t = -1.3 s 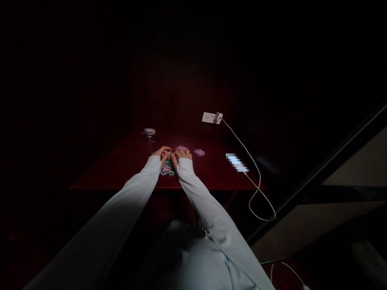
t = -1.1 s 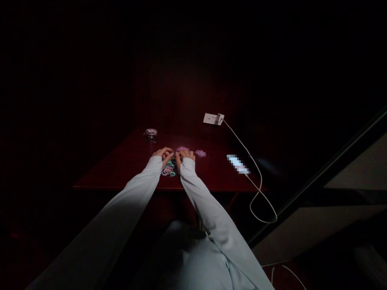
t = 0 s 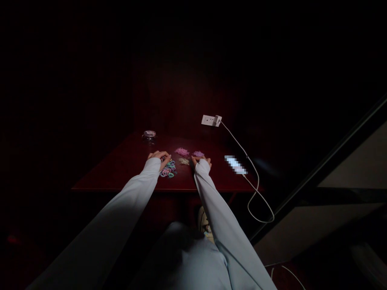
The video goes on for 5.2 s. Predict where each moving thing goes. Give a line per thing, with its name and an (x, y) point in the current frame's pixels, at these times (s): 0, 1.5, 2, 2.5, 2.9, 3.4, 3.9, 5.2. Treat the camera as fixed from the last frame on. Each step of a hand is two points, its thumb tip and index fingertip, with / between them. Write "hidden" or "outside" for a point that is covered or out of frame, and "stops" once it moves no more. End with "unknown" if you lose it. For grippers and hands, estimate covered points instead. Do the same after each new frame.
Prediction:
pile of multicolored hair ties: (168, 169) (168, 169) (168, 169) (161, 165) (157, 163) (161, 165) stops
left hand: (169, 156)/(168, 160) (171, 158)/(169, 162) (155, 149)/(154, 158) (141, 143)/(150, 148) (153, 145)/(160, 150) (161, 173)/(163, 154) (158, 157)/(162, 155) (155, 159)/(163, 159)
right hand: (192, 156)/(192, 159) (191, 165)/(193, 159) (191, 164)/(187, 166) (167, 166)/(170, 154) (154, 164)/(159, 153) (164, 164)/(167, 154) (173, 157)/(170, 155) (169, 165)/(166, 163)

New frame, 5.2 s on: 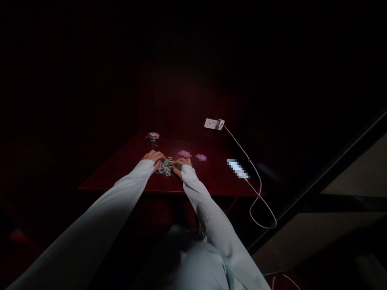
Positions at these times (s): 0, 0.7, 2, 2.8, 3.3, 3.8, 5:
right hand: (172, 167)/(169, 165) (168, 168)/(166, 166) (170, 167)/(168, 165) (170, 167)/(168, 165) (169, 167)/(167, 165) (164, 165)/(164, 166) (166, 161)/(168, 165)

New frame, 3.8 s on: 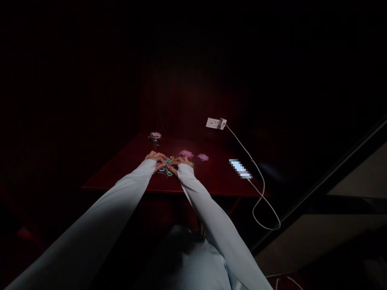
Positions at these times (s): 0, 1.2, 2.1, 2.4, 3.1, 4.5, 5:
right hand: (166, 165)/(166, 166) (168, 161)/(170, 165) (187, 155)/(186, 158) (196, 158)/(195, 160) (183, 162)/(183, 160) (171, 169)/(169, 169) (171, 162)/(170, 162)

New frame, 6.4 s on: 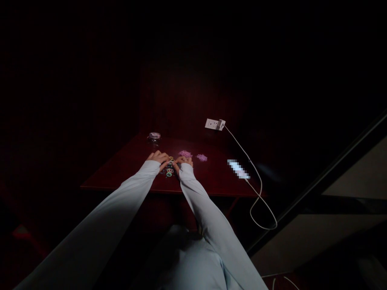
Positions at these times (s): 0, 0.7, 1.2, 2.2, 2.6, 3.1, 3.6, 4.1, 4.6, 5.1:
left hand: (168, 162)/(169, 163) (163, 156)/(162, 159) (168, 159)/(167, 162) (163, 161)/(163, 160) (163, 164)/(165, 159) (159, 162)/(163, 158) (164, 164)/(163, 163) (165, 165)/(164, 163) (161, 161)/(162, 162) (164, 165)/(161, 164)
right hand: (172, 162)/(172, 165) (180, 159)/(180, 163) (186, 158)/(185, 162) (193, 159)/(192, 162) (174, 166)/(173, 164) (168, 167)/(168, 164) (170, 165)/(170, 166) stops

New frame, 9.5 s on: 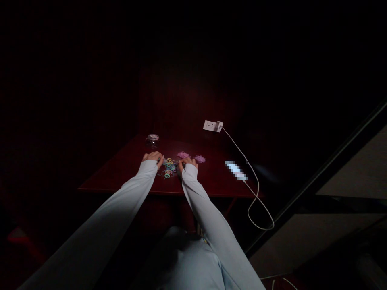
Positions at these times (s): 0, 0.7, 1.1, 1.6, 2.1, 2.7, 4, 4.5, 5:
left hand: (162, 156)/(161, 161) (164, 160)/(163, 162) (162, 165)/(162, 165) (165, 167)/(163, 166) (162, 166)/(162, 165) (162, 165)/(161, 166) (161, 162)/(161, 164) (162, 165)/(161, 166) (162, 165)/(162, 165)
right hand: (179, 161)/(178, 164) (190, 158)/(188, 162) (190, 163)/(189, 164) stops

